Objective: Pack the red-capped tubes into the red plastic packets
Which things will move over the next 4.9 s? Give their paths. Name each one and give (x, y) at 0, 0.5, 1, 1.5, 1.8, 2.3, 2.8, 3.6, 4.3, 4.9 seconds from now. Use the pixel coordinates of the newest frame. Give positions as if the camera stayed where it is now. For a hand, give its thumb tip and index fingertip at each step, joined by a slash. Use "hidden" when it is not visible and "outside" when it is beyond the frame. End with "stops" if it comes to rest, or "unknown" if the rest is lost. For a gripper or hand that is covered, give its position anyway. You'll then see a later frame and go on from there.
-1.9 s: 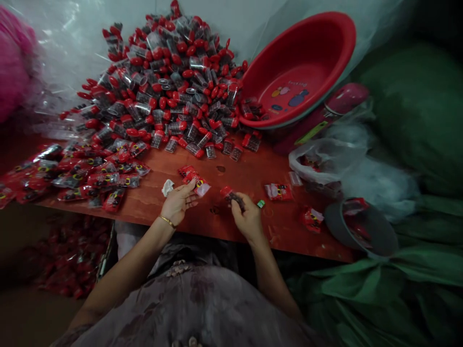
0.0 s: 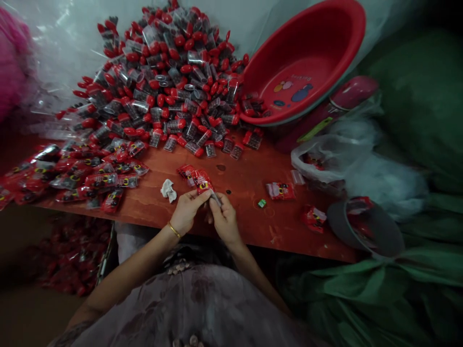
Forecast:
red plastic packet: (205, 186) (165, 183) (136, 195) (141, 195) stops
red-capped tube: hidden hidden (212, 169) (212, 173) (213, 176) (213, 181) (216, 181) (213, 209) stops
red plastic packet: hidden hidden hidden (186, 174) (185, 174) (191, 183) (189, 182) (193, 188) (194, 191) (197, 193)
left hand: (212, 191)/(211, 194) (172, 187)/(177, 191) (158, 186)/(161, 185) (183, 195)/(181, 184) (190, 177)/(190, 179) (194, 182)/(194, 184) (189, 176)/(184, 182) (192, 181)/(190, 186) (196, 184)/(191, 190) (198, 185)/(193, 191)
right hand: (211, 201)/(209, 199) (192, 181)/(196, 180) (206, 178)/(209, 165) (195, 180)/(189, 178) (194, 185)/(189, 179) (198, 187)/(194, 195) (209, 184)/(221, 177) (217, 209)/(215, 207) (215, 208)/(213, 204) (215, 207)/(213, 202)

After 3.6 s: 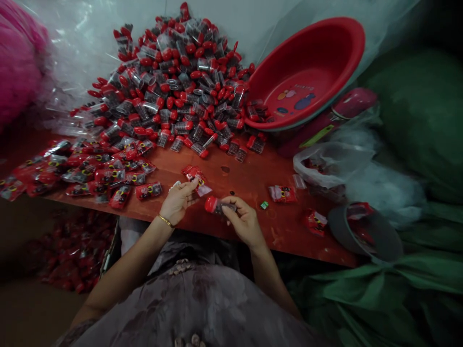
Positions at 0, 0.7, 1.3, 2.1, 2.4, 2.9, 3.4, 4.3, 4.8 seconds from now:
red plastic packet: (148, 191) (148, 191) (148, 191) (148, 191) (148, 191) (148, 191) (148, 191) (148, 191) (137, 192)
red-capped tube: (219, 206) (218, 204) (218, 204) (221, 194) (220, 192) (208, 194) hidden hidden hidden
red plastic packet: (200, 186) (202, 189) (204, 191) (209, 181) (205, 179) (190, 184) (199, 191) (191, 186) (139, 177)
left hand: (200, 179)/(197, 184) (204, 182)/(198, 188) (206, 183)/(199, 189) (209, 188)/(208, 191) (212, 190)/(209, 194) (208, 184)/(209, 186) (215, 190)/(216, 189) (200, 190)/(205, 199) (150, 175)/(159, 179)
right hand: (223, 207)/(220, 205) (221, 206)/(219, 203) (220, 205)/(218, 201) (220, 199)/(219, 196) (221, 198)/(219, 195) (209, 198)/(207, 194) (210, 201)/(207, 201) (202, 196)/(203, 198) (190, 166)/(192, 163)

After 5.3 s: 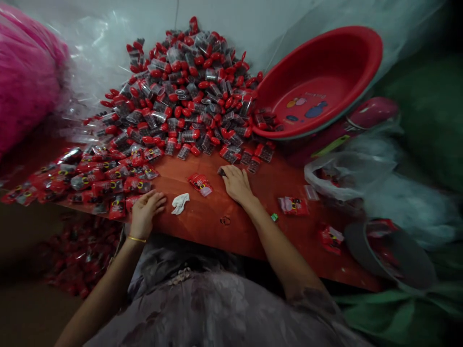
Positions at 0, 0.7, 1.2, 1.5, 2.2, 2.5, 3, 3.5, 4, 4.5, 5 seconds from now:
red-capped tube: (224, 173) (239, 184) (239, 184) (239, 184) (239, 184) (239, 184) (236, 180) (241, 196) (243, 213) (234, 226) (232, 224)
red plastic packet: (200, 184) (200, 184) (198, 182) (199, 184) (208, 179) (210, 188) (210, 187) (211, 191) (214, 196) (218, 205) (219, 207)
crumpled white tissue: (180, 203) (198, 209) (197, 212) (197, 212) (197, 212) (197, 212) (197, 212) (197, 212) hidden hidden hidden
left hand: (157, 192)/(158, 190) (195, 208)/(195, 202) (199, 191)/(195, 179) (196, 184)/(190, 175) (206, 174)/(207, 177) (212, 183)/(213, 185) (213, 183)/(205, 186) (211, 186)/(205, 191) (213, 189)/(212, 193) (221, 198)/(216, 203) (223, 203)/(221, 205)
right hand: (225, 177)/(221, 168) (206, 189)/(199, 187) (202, 189)/(197, 186) (203, 187)/(199, 185) (210, 183)/(210, 176) (216, 188)/(213, 198) (230, 183)/(229, 179) (246, 199)/(253, 194) (241, 216)/(236, 212) (235, 232)/(228, 227) (234, 226)/(227, 223)

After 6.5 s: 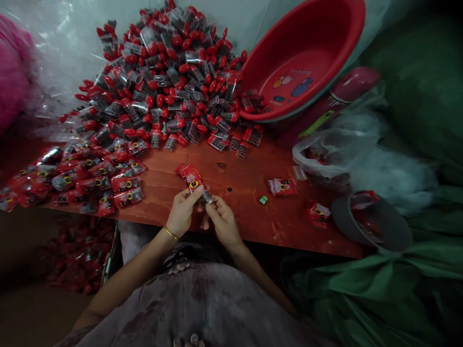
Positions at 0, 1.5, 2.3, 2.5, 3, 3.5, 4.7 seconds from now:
red-capped tube: hidden (230, 183) (230, 183) (230, 183) (230, 183) hidden (227, 209)
red plastic packet: hidden (187, 172) (195, 166) (202, 163) (207, 168) (198, 174) (204, 184)
left hand: (208, 189)/(209, 194) (184, 197)/(185, 189) unknown
right hand: (207, 202)/(205, 202) (194, 179)/(188, 175) (200, 168)/(197, 170) (210, 163)/(205, 170) (215, 165)/(211, 174) (219, 175)/(220, 177) (235, 201)/(222, 208)

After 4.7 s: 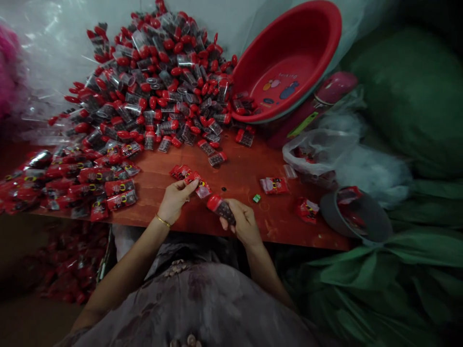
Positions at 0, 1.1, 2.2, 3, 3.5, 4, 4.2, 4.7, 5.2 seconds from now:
red-capped tube: (221, 208) (212, 196) hidden hidden hidden hidden hidden hidden hidden
red plastic packet: (198, 185) (202, 186) (145, 171) (129, 172) stops
red-capped tube: (218, 159) (218, 159) (213, 161) (222, 181) (222, 181) (222, 181) (222, 181) (224, 189) (227, 193)
red plastic packet: hidden hidden (183, 175) (185, 177) (191, 170) (190, 177) (188, 173) (193, 178) (195, 182)
left hand: (200, 181)/(198, 183) (214, 199)/(209, 194) (150, 166)/(155, 170) (188, 183)/(180, 166) (189, 170)/(190, 172) (192, 169)/(192, 173) (190, 169)/(186, 174) (195, 172)/(191, 179) (197, 178)/(193, 186)
right hand: (229, 201)/(217, 208) (223, 194)/(213, 201) (207, 166)/(210, 160) (194, 179)/(190, 176) (193, 175)/(194, 169) (197, 173)/(196, 185) (201, 174)/(200, 173) (227, 191)/(230, 191) (227, 196)/(228, 194)

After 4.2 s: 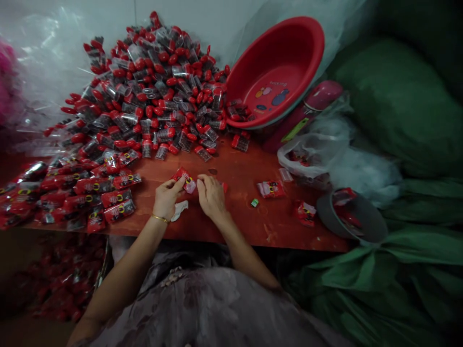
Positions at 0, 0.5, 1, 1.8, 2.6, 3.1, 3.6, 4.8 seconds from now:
red-capped tube: (223, 188) (222, 195) (225, 199) (217, 211) (207, 200) hidden hidden hidden
red plastic packet: (186, 181) (191, 186) (193, 191) (199, 199) (194, 190) (184, 190) (139, 185) (143, 189)
red-capped tube: (203, 153) (203, 153) (203, 153) (203, 153) (203, 153) (203, 153) (201, 153) (206, 177)
left hand: (188, 177)/(184, 182) (193, 180)/(189, 187) (195, 186)/(191, 193) (202, 191)/(201, 197) (204, 194)/(205, 198) (194, 192)/(194, 198) (143, 179)/(150, 182) (190, 181)/(190, 179)
right hand: (199, 181)/(198, 180) (225, 197)/(228, 197) (226, 202)/(226, 201) (220, 210)/(219, 209) (209, 202)/(206, 203) (194, 197)/(198, 199) (197, 167)/(200, 156) (194, 185)/(192, 186)

